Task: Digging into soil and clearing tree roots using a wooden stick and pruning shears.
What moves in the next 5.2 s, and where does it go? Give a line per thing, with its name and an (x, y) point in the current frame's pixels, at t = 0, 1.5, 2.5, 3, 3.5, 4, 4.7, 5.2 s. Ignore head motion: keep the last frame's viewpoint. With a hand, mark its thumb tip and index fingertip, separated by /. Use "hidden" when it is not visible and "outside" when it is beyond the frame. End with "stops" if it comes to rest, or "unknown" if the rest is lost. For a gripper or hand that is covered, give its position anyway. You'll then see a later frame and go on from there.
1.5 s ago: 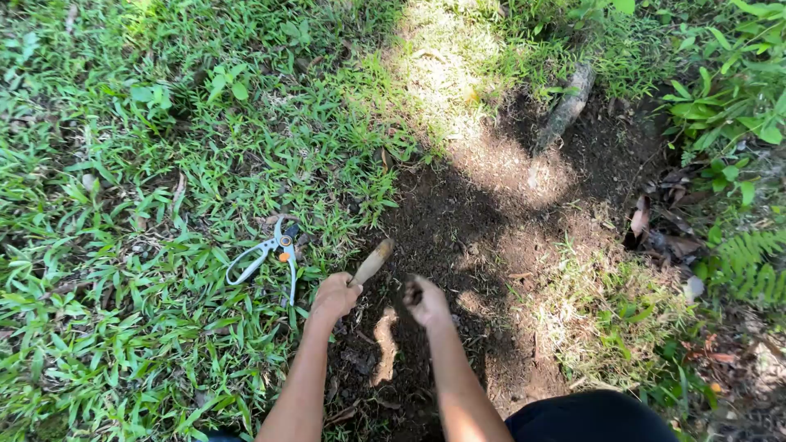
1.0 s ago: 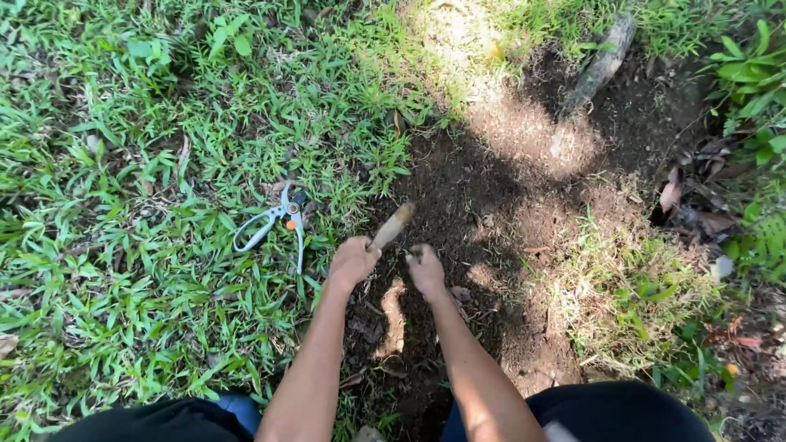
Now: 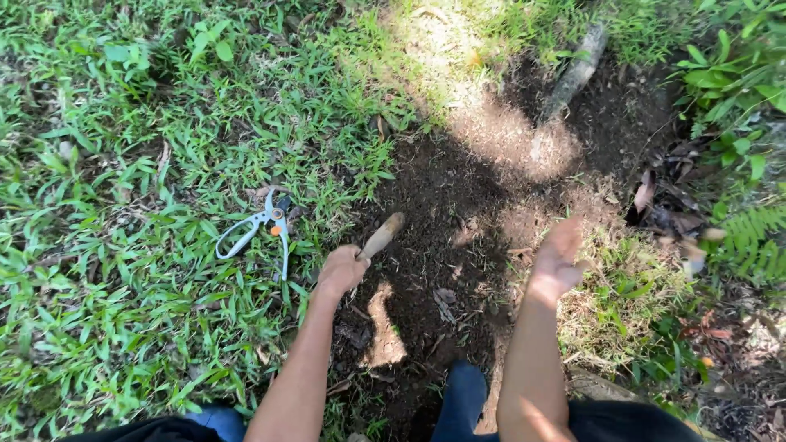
wooden-looking digging tool: (381, 237) (379, 257) (366, 273) (360, 291) (352, 290) (363, 287) (336, 262) (325, 293)
left hand: (369, 260)/(365, 260) (356, 278)/(355, 280) (347, 291)/(354, 285) (341, 301)/(345, 303) (329, 300)/(326, 302) (343, 300)/(340, 307) (314, 274)/(317, 278) (303, 307)/(310, 298)
right hand: (578, 251)/(569, 227) (431, 260)/(432, 254) (409, 281)/(409, 283) (394, 291)/(392, 279) (394, 288)/(398, 283) (392, 287)/(396, 285) (478, 241)/(458, 224) (365, 287)/(366, 277)

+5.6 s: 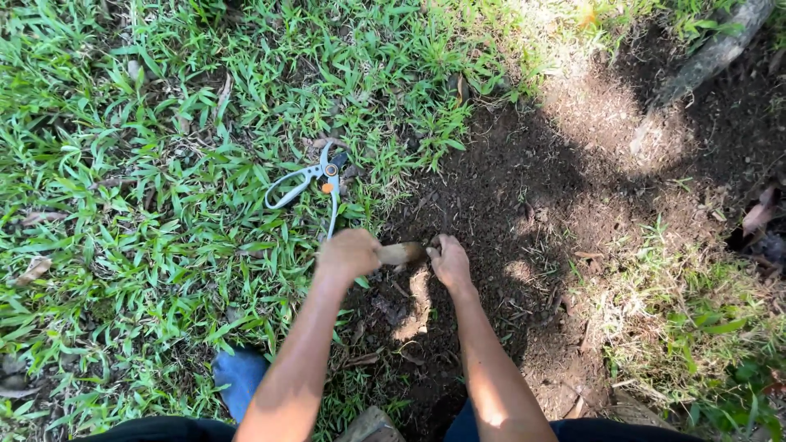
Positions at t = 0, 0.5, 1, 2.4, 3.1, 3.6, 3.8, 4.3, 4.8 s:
wooden-looking digging tool: (399, 253) (400, 255) (413, 266) (434, 237) (461, 264) (485, 252) (470, 254) (409, 253) (361, 224)
left hand: (375, 263)/(379, 259) (379, 273)/(381, 260) (394, 270)/(397, 267) (401, 258)/(415, 242) (434, 269)/(437, 268) (455, 263)/(461, 259) (438, 249)/(452, 247) (378, 247)/(374, 242) (345, 224)/(324, 223)
right hand: (429, 251)/(434, 247) (465, 225)/(460, 233) (442, 257)/(446, 253) (481, 221)/(481, 220) (640, 259)/(633, 246) (501, 287)/(502, 286) (451, 307)/(449, 301) (486, 247)/(492, 235) (417, 259)/(417, 249)

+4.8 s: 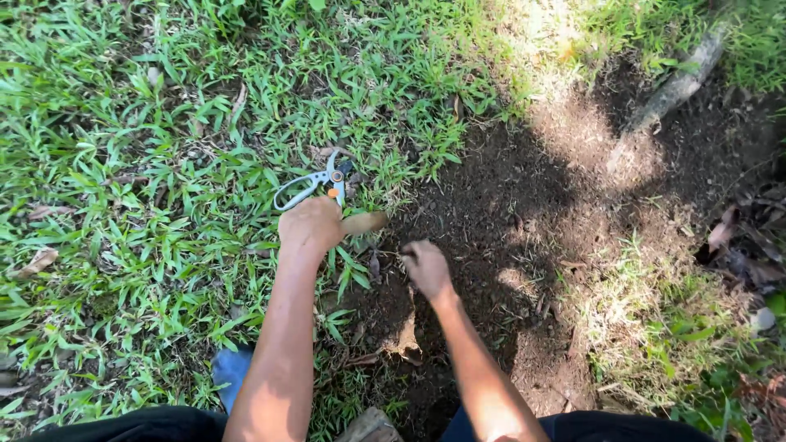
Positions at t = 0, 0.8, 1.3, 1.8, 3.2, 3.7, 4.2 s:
wooden-looking digging tool: (362, 223) (338, 275) (338, 252) (342, 250) (343, 209) (350, 210) (398, 227)
left hand: (347, 223)/(326, 221) (308, 289)/(313, 285) (310, 248)/(305, 249) (309, 248)/(310, 246) (316, 228)/(321, 219) (322, 228)/(328, 222) (366, 238)/(375, 232)
right hand: (408, 261)/(408, 252) (377, 266)/(382, 270) (386, 267)/(390, 270) (403, 244)/(406, 239) (392, 248)/(404, 241) (387, 242)/(393, 238) (571, 232)/(576, 228)

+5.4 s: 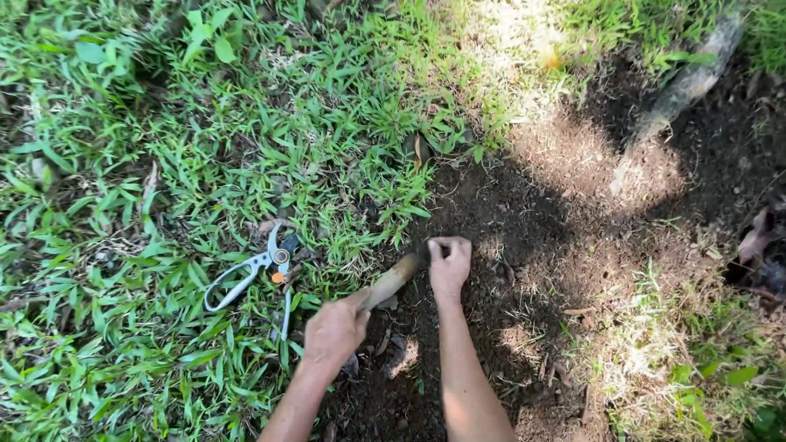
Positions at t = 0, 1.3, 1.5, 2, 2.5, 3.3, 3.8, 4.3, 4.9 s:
wooden-looking digging tool: (388, 284) (456, 301) (427, 300) (422, 300) (407, 309) (454, 194) (482, 199) (495, 178) (485, 174)
left hand: (364, 314)/(368, 291) (430, 329)/(433, 305) (405, 333)/(404, 305) (398, 335)/(398, 304) (380, 346)/(382, 315) (428, 231)/(431, 201) (461, 226)/(463, 202) (481, 196)/(477, 200) (467, 186)/(482, 171)
right hand: (432, 243)/(437, 243) (543, 273)/(548, 267) (507, 270)/(520, 260) (561, 257)/(561, 260) (557, 241)/(547, 248) (514, 170)/(533, 158) (508, 189)/(511, 189) (500, 198)/(502, 196) (574, 235)/(579, 234)

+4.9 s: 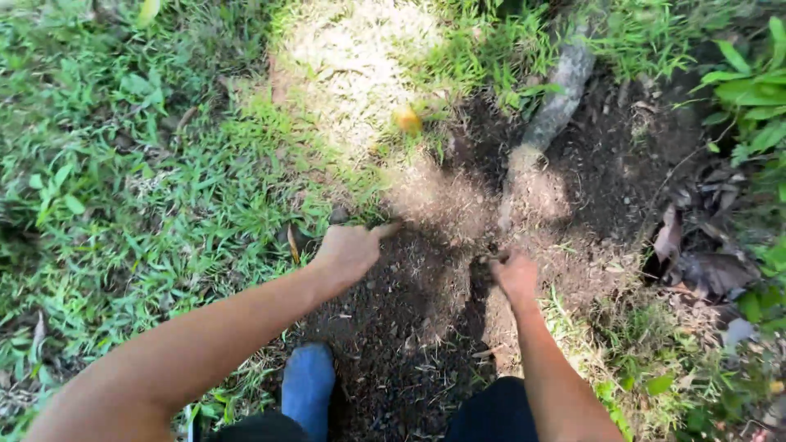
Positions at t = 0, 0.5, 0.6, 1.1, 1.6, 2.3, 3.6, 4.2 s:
wooden-looking digging tool: (384, 231) (351, 252) (349, 254) (361, 244) (376, 244) (323, 191) (391, 169) (349, 206)
left hand: (368, 246)/(383, 228) (320, 290)/(329, 258) (321, 283)/(328, 253) (341, 273)/(345, 245) (345, 269)/(358, 244) (302, 232)/(311, 201) (348, 197)/(367, 169) (318, 235)/(326, 203)
right hand: (498, 259)/(504, 256) (430, 227)/(434, 210) (412, 230)/(421, 207) (413, 224)/(421, 229) (506, 231)/(508, 239) (417, 251)/(420, 223) (424, 242)/(425, 231) (414, 197)/(418, 199)

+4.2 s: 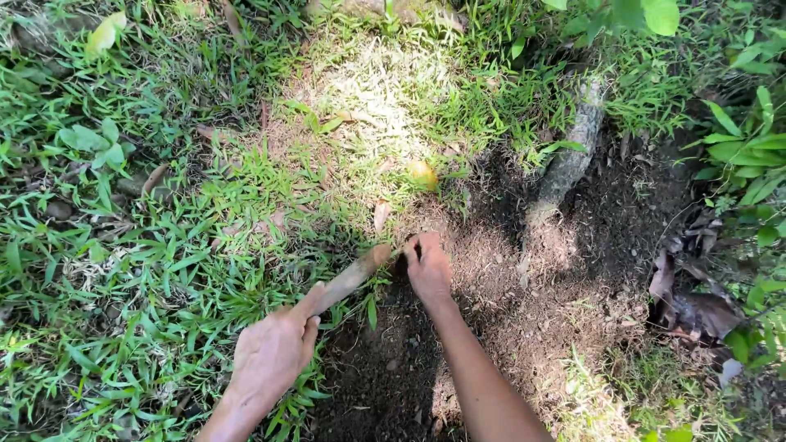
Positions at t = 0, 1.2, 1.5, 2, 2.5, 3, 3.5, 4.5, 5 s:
wooden-looking digging tool: (349, 280) (420, 229) (419, 234) (427, 230) (435, 194) (452, 147) (444, 221) (429, 238) (445, 225)
left hand: (316, 321)/(321, 279) (397, 258)/(402, 225) (395, 257)/(397, 253) (403, 250)/(416, 224) (440, 198)/(433, 215) (419, 170)/(419, 163) (437, 269)/(430, 255) (430, 275)/(424, 258) (436, 261)/(429, 247)
right hand: (408, 247)/(412, 249) (448, 213)/(464, 194) (462, 233)/(447, 213) (461, 217)/(469, 208) (455, 215)/(461, 211) (517, 186)/(508, 194) (462, 184)/(464, 173) (497, 168)/(496, 164) (466, 174)/(488, 151)

